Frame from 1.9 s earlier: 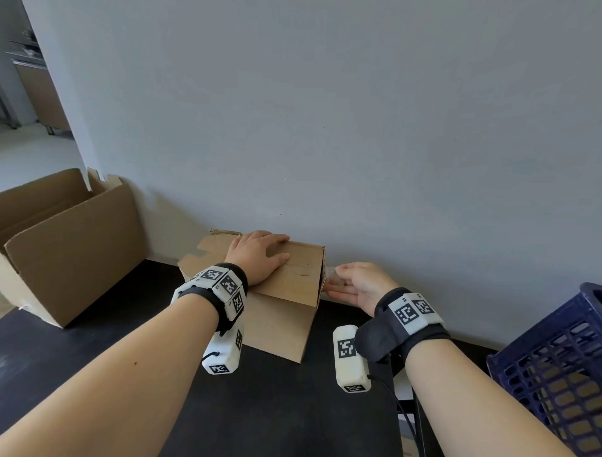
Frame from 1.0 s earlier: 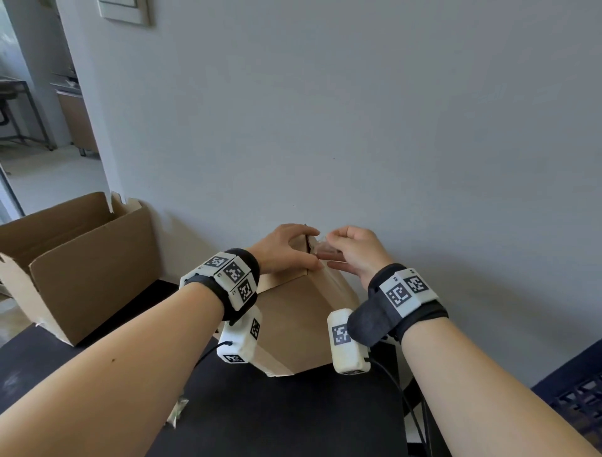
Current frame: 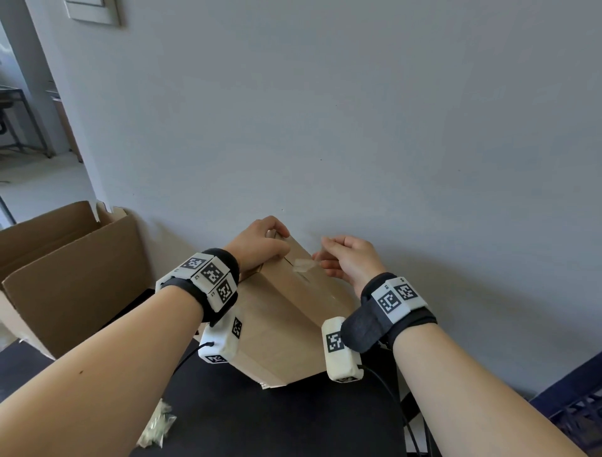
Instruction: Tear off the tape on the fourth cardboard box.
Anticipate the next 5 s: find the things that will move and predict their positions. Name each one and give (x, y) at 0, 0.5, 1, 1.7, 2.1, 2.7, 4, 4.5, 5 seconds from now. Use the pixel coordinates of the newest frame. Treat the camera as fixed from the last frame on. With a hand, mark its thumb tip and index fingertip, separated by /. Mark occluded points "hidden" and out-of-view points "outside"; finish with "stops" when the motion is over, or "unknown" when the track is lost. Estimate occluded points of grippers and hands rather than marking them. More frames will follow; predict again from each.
brown cardboard box: (282, 316) (268, 309) (232, 311) (210, 321) (220, 321) (220, 314) (244, 311) (237, 312) (239, 314)
strip of clear tape: (306, 264) (295, 261) (250, 266) (227, 278) (231, 276) (247, 270) (285, 272) (261, 270) (258, 272)
left hand: (283, 250)/(290, 237) (266, 247)/(270, 234) (217, 256)/(226, 246) (209, 273)/(228, 249) (216, 277)/(232, 251) (224, 264)/(226, 267) (231, 267)/(238, 249) stops
right hand: (322, 238)/(322, 244) (313, 240)/(316, 246) (267, 248)/(256, 247) (221, 278)/(229, 272) (238, 275)/(230, 274) (257, 260)/(247, 260) (298, 252)/(296, 252) (253, 280)/(262, 271) (264, 272)/(257, 270)

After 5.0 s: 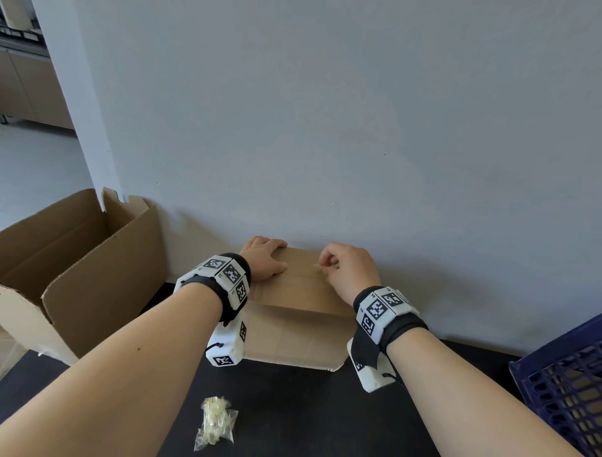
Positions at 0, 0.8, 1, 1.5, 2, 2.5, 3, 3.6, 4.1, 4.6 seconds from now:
brown cardboard box: (296, 308) (305, 320) (308, 313) (308, 314) (309, 314) (316, 315) (306, 298) (234, 290) (227, 285) (229, 288)
strip of clear tape: (321, 268) (329, 269) (359, 270) (366, 285) (367, 287) (377, 269) (375, 308) (286, 331) (284, 333) (213, 395)
left hand: (285, 265)/(284, 243) (333, 324)/(327, 260) (331, 323)/(324, 255) (332, 324)/(328, 256) (331, 325)/(330, 256) (354, 322)/(365, 252) (338, 292)/(341, 222) (279, 296)/(282, 240) (273, 296)/(274, 243) (245, 245)/(237, 229)
right hand: (327, 268)/(320, 266) (337, 271)/(326, 263) (370, 261)/(359, 255) (369, 282)/(364, 279) (370, 289)/(367, 278) (386, 275)/(383, 260) (381, 301)/(389, 293) (294, 355)/(290, 354) (280, 342)/(283, 350) (219, 397)/(220, 388)

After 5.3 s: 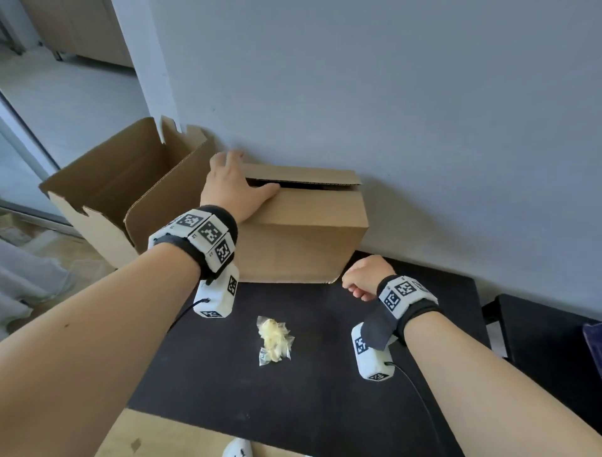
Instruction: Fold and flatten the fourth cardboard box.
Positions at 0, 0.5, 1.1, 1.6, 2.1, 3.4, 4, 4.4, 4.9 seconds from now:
brown cardboard box: (292, 224) (354, 245) (413, 256) (426, 256) (437, 262) (447, 258) (465, 263) (506, 294) (472, 340)
left hand: (276, 182)/(242, 150) (332, 196)/(315, 181) (400, 195)/(369, 179) (403, 220)/(373, 181) (422, 194)/(384, 204) (399, 219)/(378, 176) (413, 204)/(398, 176) (499, 252)/(503, 229) (494, 354)/(464, 294)
right hand: (347, 284)/(346, 285) (437, 226)/(425, 228) (501, 216)/(493, 231) (508, 264)/(490, 246) (505, 270)/(503, 268) (547, 270)/(557, 274) (566, 277)/(550, 276) (559, 267)/(540, 246) (500, 319)/(480, 300)

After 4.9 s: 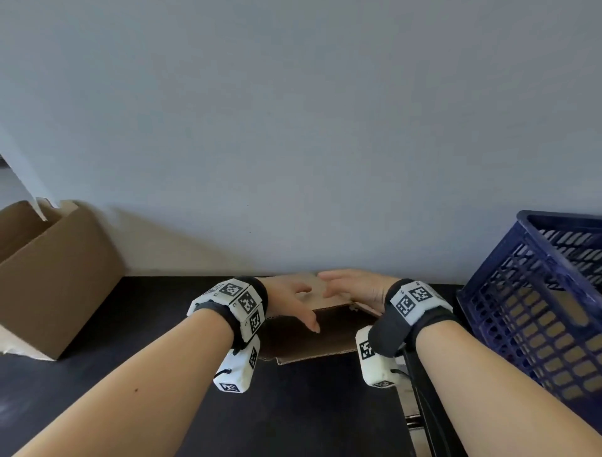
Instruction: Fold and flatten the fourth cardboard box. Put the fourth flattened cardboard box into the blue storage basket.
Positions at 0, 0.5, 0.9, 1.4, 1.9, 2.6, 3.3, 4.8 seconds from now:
brown cardboard box: (312, 322) (294, 340) (296, 343) (296, 345) (293, 341) (338, 303) (544, 190) outside
left hand: (319, 327)/(310, 287) (293, 350)/(287, 310) (292, 365)/(286, 310) (292, 369)/(288, 309) (271, 346)/(237, 309) (288, 272)/(250, 265) (450, 173)/(399, 163) outside/(556, 277)
right hand: (321, 297)/(320, 288) (308, 337)/(298, 314) (297, 348)/(296, 313) (296, 349)/(297, 314) (345, 342)/(364, 318) (404, 319)/(429, 309) outside outside

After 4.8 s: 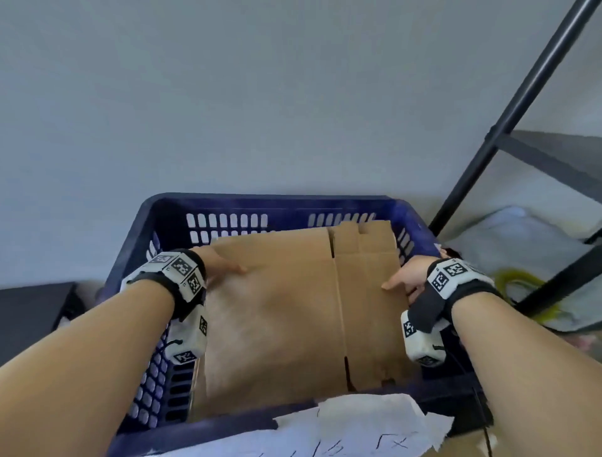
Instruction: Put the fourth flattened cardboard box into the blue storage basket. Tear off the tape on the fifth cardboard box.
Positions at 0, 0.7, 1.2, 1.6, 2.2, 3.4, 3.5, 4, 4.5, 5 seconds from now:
brown cardboard box: (306, 316) (286, 352) (275, 340) (275, 340) (275, 340) hidden hidden hidden hidden hidden
left hand: (247, 273)/(225, 265) (259, 304)/(243, 283) (248, 286)/(237, 276) (225, 217)/(217, 209) outside outside outside outside outside outside
right hand: (375, 291)/(396, 285) (306, 326)/(299, 280) (295, 286)/(296, 262) (269, 228)/(260, 221) outside outside outside outside outside outside

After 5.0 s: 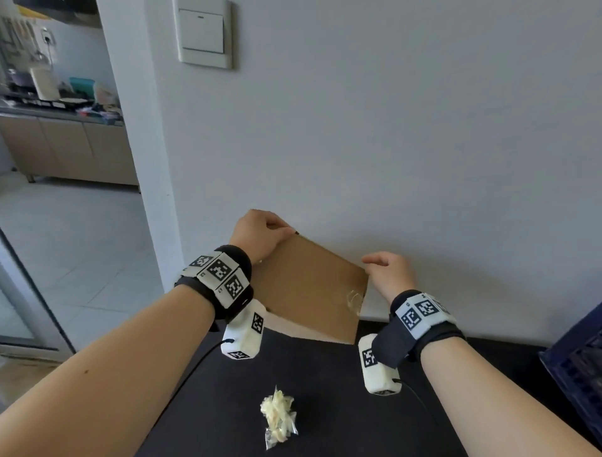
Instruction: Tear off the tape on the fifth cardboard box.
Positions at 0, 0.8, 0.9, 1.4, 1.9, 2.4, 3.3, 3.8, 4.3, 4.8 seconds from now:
brown cardboard box with notched flaps: (306, 287) (308, 316) (307, 315) (311, 316) (310, 316) (312, 317) (311, 316) (322, 308) (331, 308) (340, 314)
strip of clear tape: (355, 301) (355, 301) (353, 280) (357, 277) (364, 274) (374, 267) (370, 279) (361, 236) (366, 235) (357, 248)
left hand: (292, 226)/(292, 230) (293, 258)/(279, 246) (306, 260)/(297, 244) (345, 276)/(336, 254) (343, 277)/(335, 253) (342, 275)/(334, 252) (342, 276)/(333, 253) (372, 256)/(360, 230) (358, 252)/(353, 227) (347, 268)/(339, 242)
right hand: (368, 265)/(358, 258) (351, 285)/(358, 282) (351, 282)/(355, 279) (352, 281)/(354, 282) (367, 275)/(364, 285) (385, 271)/(382, 266) (376, 284)/(369, 277) (367, 241)/(365, 230) (371, 240)/(367, 231) (362, 251)/(355, 246)

